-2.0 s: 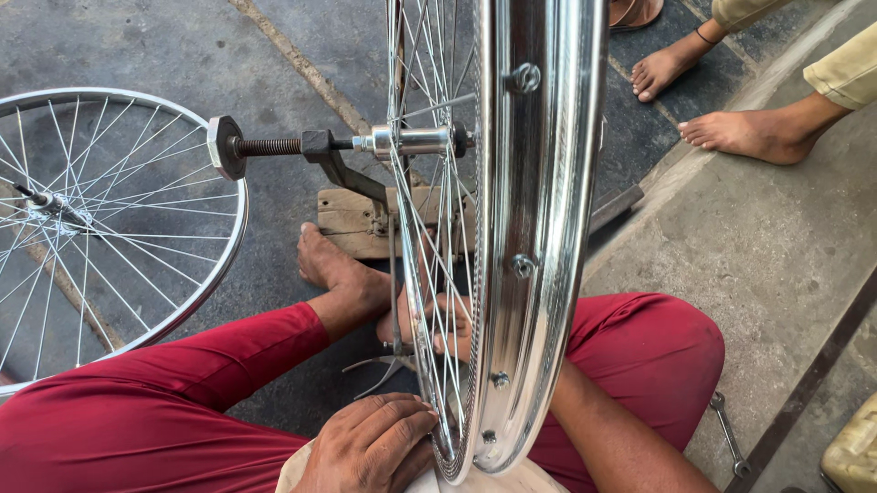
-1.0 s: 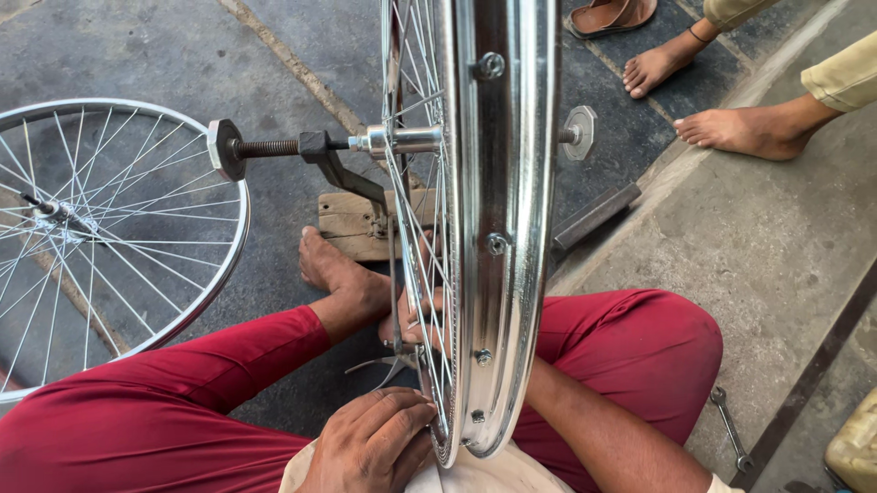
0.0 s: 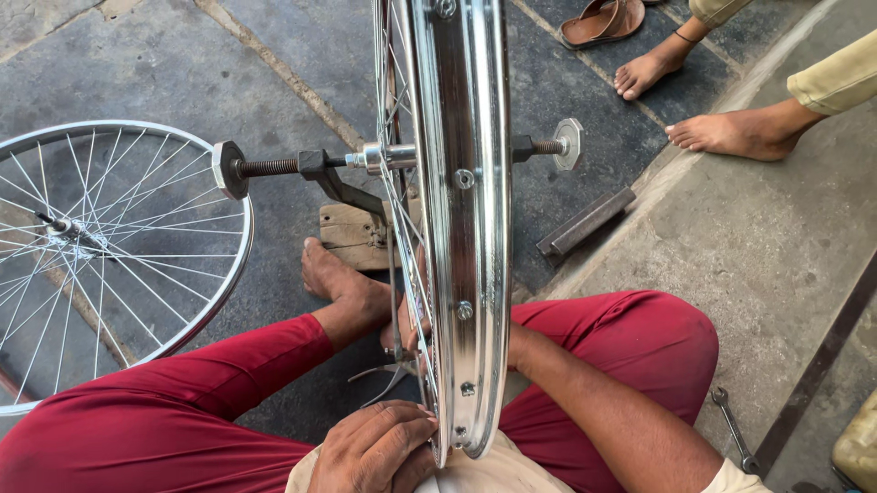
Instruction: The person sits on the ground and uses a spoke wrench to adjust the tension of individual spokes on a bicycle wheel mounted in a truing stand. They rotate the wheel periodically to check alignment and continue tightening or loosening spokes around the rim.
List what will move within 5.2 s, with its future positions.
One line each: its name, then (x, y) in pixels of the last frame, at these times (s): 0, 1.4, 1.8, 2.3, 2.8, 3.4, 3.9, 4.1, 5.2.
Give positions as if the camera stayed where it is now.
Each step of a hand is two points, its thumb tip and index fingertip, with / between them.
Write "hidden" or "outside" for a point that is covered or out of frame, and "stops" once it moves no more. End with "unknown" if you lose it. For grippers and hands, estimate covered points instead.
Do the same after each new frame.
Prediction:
left hand: (443, 454)/(428, 430) (433, 442)/(425, 414) (432, 442)/(424, 412) (432, 438)/(426, 412) (430, 436)/(424, 413) (437, 450)/(419, 435) stops
right hand: (435, 322)/(420, 334) (441, 311)/(424, 314) (438, 330)/(416, 324) (436, 337)/(423, 319) (402, 346)/(397, 333) (430, 361)/(420, 351) (421, 350)/(420, 339) (431, 331)/(431, 311) (428, 358)/(424, 356)

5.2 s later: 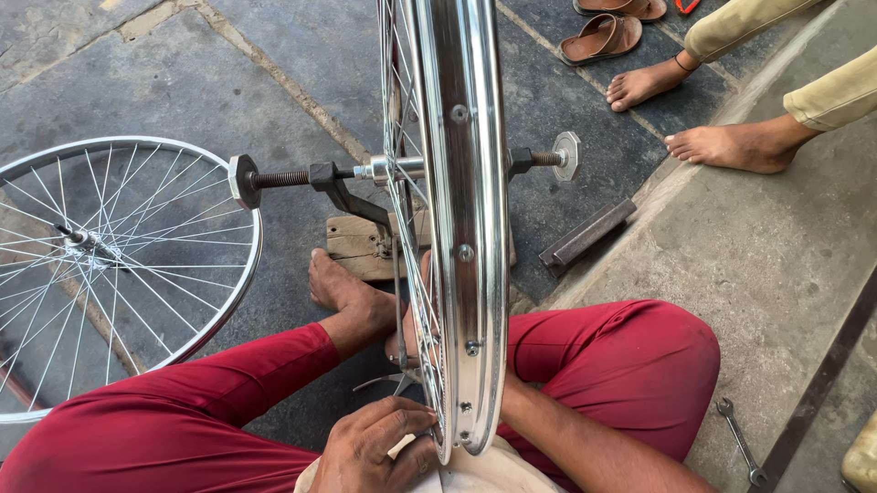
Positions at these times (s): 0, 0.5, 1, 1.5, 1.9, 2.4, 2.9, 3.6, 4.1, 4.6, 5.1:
small round spoke wrench: hidden hidden (424, 368) (431, 385) (436, 402) (418, 365) hidden hidden hidden hidden hidden
left hand: (436, 451)/(428, 431) (437, 444)/(429, 413) (448, 382)/(458, 373) (421, 346)/(412, 315) (446, 402)/(471, 385) (421, 389)/(413, 364) (429, 432)/(428, 398) (428, 437)/(426, 410) (432, 442)/(426, 420) (433, 444)/(428, 422) (433, 445)/(425, 427)
right hand: (433, 364)/(428, 362) (441, 337)/(426, 337) (491, 355)/(484, 350) (484, 376)/(486, 367) (472, 382)/(476, 365) (449, 363)/(450, 354) (460, 338)/(455, 332) (456, 346)/(440, 347) (442, 330)/(426, 337) (449, 301)/(434, 317) (437, 312)/(412, 320)

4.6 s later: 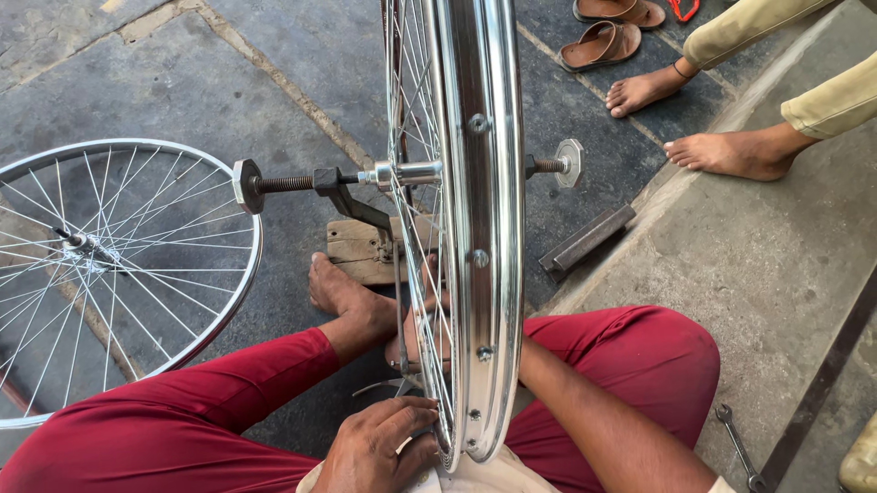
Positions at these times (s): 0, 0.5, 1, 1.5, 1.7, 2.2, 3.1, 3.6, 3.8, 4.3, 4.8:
left hand: (435, 449)/(429, 428) (435, 451)/(427, 433) (436, 451)/(426, 433) (437, 452)/(427, 431) (439, 456)/(425, 438) (431, 443)/(426, 418) (429, 438)/(424, 418) (432, 451)/(426, 421) (434, 481)/(445, 445) (438, 460)/(425, 441) (420, 440)/(414, 397)
right hand: (451, 305)/(436, 321) (439, 316)/(414, 324) (434, 325)/(420, 328) (409, 350)/(408, 338) (429, 337)/(413, 331) (437, 350)/(431, 352) (438, 307)/(417, 323) (480, 301)/(469, 307) (479, 303)/(464, 309) (467, 313)/(448, 318) (461, 310)/(441, 315)

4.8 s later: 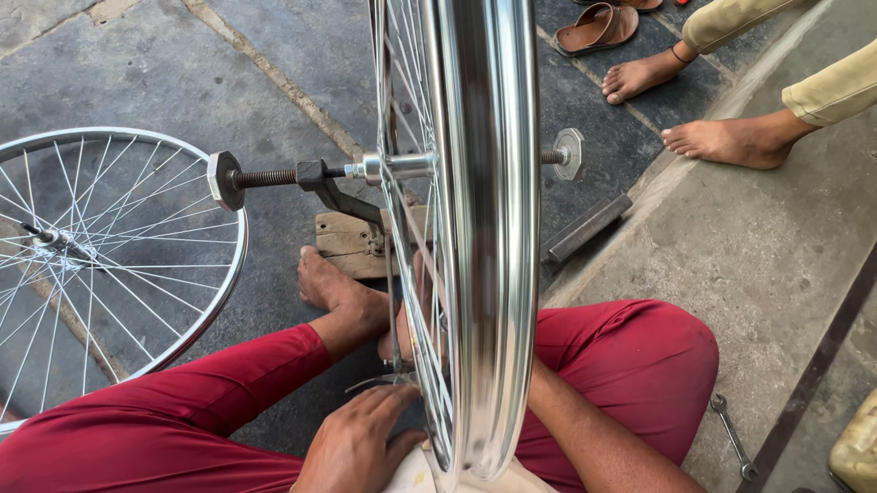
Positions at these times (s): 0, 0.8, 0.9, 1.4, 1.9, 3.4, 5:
chrome spoked bicycle wheel: (459, 219) (458, 217) (458, 220) (456, 219) (450, 218) (436, 225) (417, 172)
small round spoke wrench: hidden (438, 331) (436, 335) (428, 351) hidden hidden hidden
left hand: (420, 448)/(412, 402) (431, 443)/(424, 417) (428, 443)/(422, 415) (425, 439)/(422, 415) (422, 437)/(421, 412) (410, 362)/(405, 347) (416, 329)/(415, 310)
right hand: (459, 308)/(438, 314) (448, 331)/(429, 338) (448, 343)/(429, 350) (446, 343)/(428, 342) (439, 368)/(421, 373) (435, 341)/(420, 345) unknown

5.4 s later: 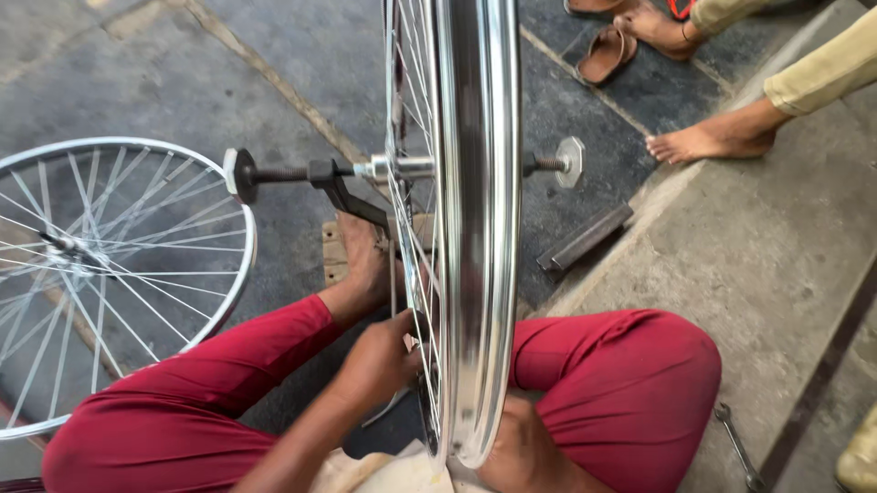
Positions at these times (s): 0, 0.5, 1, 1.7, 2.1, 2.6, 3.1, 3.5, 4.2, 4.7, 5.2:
chrome spoked bicycle wheel: (455, 219) (465, 219) (469, 225) (470, 225) (463, 223) (472, 228) (475, 229) (475, 226) (481, 227) (488, 226) (496, 230)
small round spoke wrench: (412, 342) (427, 404) (428, 380) (428, 355) (436, 355) hidden hidden hidden (452, 325) (434, 337) (428, 349)
left hand: (420, 363)/(418, 346) (425, 411)/(446, 385) (421, 367)/(418, 354) (357, 202)/(380, 215) (408, 285)/(401, 281) (410, 434)/(400, 395) (423, 445)/(417, 414) (399, 323)/(401, 297) (352, 184)/(379, 198) (431, 433)/(424, 409) (428, 446)/(422, 422)
right hand: (454, 435)/(447, 418) (485, 455)/(469, 426) (467, 407)/(462, 392) (407, 349)/(394, 346) (448, 380)/(434, 377) (456, 348)/(441, 343) (464, 363)/(448, 357) (468, 363)/(451, 356) (471, 371)/(452, 363) (471, 384)/(450, 375) (448, 363)/(428, 354)

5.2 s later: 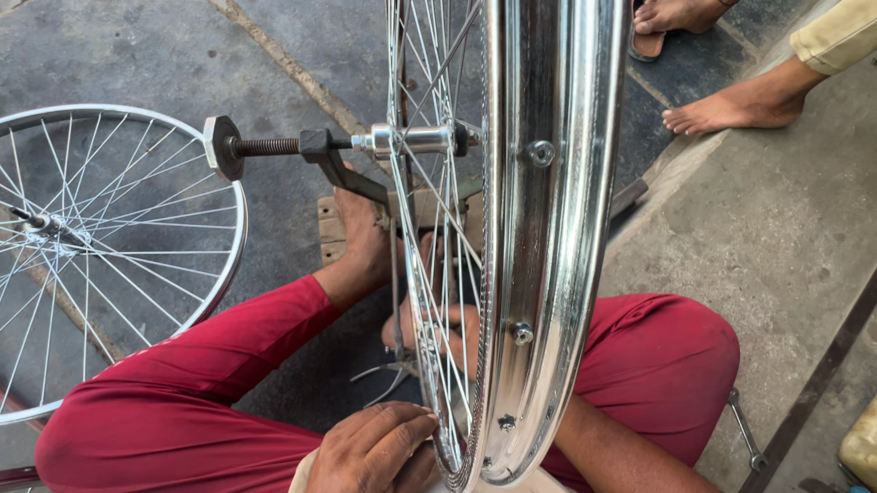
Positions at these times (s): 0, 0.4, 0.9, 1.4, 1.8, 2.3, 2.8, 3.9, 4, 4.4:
chrome spoked bicycle wheel: (507, 212) (502, 210) (493, 208) (498, 204) (489, 208) (491, 209) (476, 205) (480, 188) (486, 187) (486, 196)
small round spoke wrench: (430, 338) (439, 346) (442, 373) (427, 345) (434, 349) (434, 350) (428, 352) (445, 416) (448, 420) (445, 368)
left hand: (430, 446)/(424, 423) (434, 456)/(425, 429) (427, 445)/(425, 410) (431, 440)/(426, 410) (429, 440)/(427, 410) (430, 441)/(426, 410) (428, 438)/(426, 404) (436, 447)/(425, 440) (429, 441)/(423, 438) (441, 454)/(438, 430)
right hand: (451, 354)/(430, 343) (460, 357)/(437, 346) (459, 336)/(434, 325) (447, 366)/(422, 353) (415, 345)/(393, 331) (418, 349)/(393, 333) (428, 348)/(400, 330) (480, 430)/(406, 385) (479, 431)/(410, 389) (452, 359)/(426, 346)

